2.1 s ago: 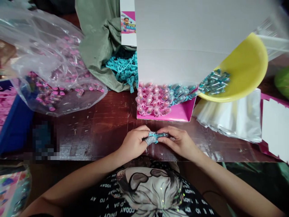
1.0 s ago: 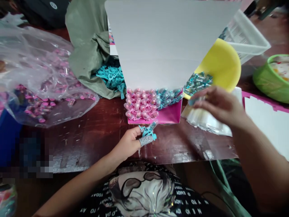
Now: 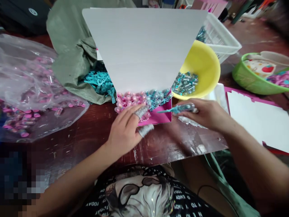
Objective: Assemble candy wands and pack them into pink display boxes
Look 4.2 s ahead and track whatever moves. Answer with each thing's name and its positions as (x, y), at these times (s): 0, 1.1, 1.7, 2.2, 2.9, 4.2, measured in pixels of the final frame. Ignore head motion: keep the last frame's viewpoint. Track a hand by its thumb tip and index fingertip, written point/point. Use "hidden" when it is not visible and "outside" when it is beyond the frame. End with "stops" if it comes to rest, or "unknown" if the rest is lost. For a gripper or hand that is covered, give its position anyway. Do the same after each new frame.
teal plastic wand handle: hidden (97, 79) (95, 114) (139, 138) (137, 139) (140, 136)
clear candy capsule: hidden hidden (189, 89) (147, 132) (145, 131) (150, 129)
left hand: (152, 126)/(150, 111) (107, 85)/(102, 80) (95, 116)/(100, 113) (137, 138)/(143, 141) (140, 142)/(143, 138) (142, 141)/(142, 140)
right hand: (175, 116)/(172, 110) (186, 86)/(186, 84) (183, 94)/(182, 85) (150, 137)/(143, 129) unknown

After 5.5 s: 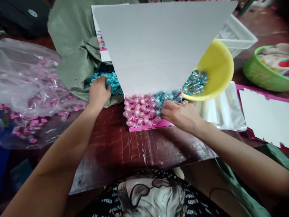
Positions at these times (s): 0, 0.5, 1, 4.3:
teal plastic wand handle: (105, 81) (108, 132) (114, 155) hidden
clear candy capsule: hidden (191, 84) (202, 97) hidden
left hand: (109, 87)/(107, 79) (106, 128)/(103, 123) (122, 151)/(119, 139) unknown
right hand: (163, 114)/(165, 115) (188, 87)/(187, 86) (199, 101)/(196, 89) (162, 153)/(155, 151)

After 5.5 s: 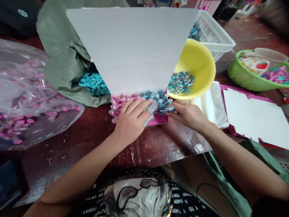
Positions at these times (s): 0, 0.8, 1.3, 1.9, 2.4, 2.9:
teal plastic wand handle: hidden hidden hidden (78, 105) (131, 144) (137, 146)
clear candy capsule: hidden hidden hidden (177, 75) (146, 138) (144, 143)
left hand: (148, 118)/(152, 114) (152, 106)/(153, 106) unknown
right hand: (172, 113)/(171, 108) (172, 109)/(169, 102) (169, 86)/(172, 74) (175, 77)/(173, 74) (148, 144)/(140, 134) (141, 147)/(138, 143)

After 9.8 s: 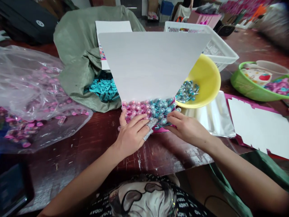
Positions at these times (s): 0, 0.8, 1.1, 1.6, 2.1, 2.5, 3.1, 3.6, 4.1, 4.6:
teal plastic wand handle: hidden hidden hidden hidden hidden hidden (98, 90) (139, 152) (142, 152) (151, 148)
clear candy capsule: hidden hidden hidden hidden hidden (185, 97) (196, 115) (145, 151) (151, 148) (158, 141)
left hand: (148, 130)/(153, 128) (105, 134)/(108, 114) (114, 127)/(121, 110) (105, 114)/(104, 103) unknown
right hand: (167, 126)/(168, 123) (172, 133)/(165, 126) (162, 128)/(163, 124) (167, 125)/(167, 119) (177, 98)/(177, 94) (183, 102)/(181, 95) (193, 124)/(193, 112) (147, 156)/(141, 149) (178, 126)/(172, 117) (185, 96)/(183, 94)

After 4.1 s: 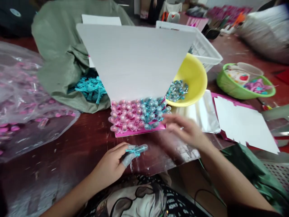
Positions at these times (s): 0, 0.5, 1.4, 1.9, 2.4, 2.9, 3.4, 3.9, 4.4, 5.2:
pink display box with lid: (138, 96) (138, 96) (138, 96) (138, 96) (138, 96) (138, 96) (141, 105) (143, 114) stops
teal plastic wand handle: (133, 152) (142, 148) (145, 149) (163, 143) hidden hidden hidden hidden hidden hidden
clear candy capsule: (142, 148) (149, 140) (154, 142) (179, 140) hidden hidden hidden hidden hidden hidden
clear candy capsule: hidden (177, 91) (158, 148) (179, 142) hidden hidden hidden hidden hidden hidden
left hand: (130, 155)/(138, 151) (149, 153)/(146, 150) (149, 154)/(149, 149) (156, 159)/(152, 140) (90, 122)/(98, 108) (79, 104)/(94, 93) unknown
right hand: (167, 124)/(162, 116) (176, 94)/(174, 92) (160, 154)/(157, 149) (175, 148)/(170, 139) (170, 126)/(170, 123) (164, 124)/(163, 123) unknown

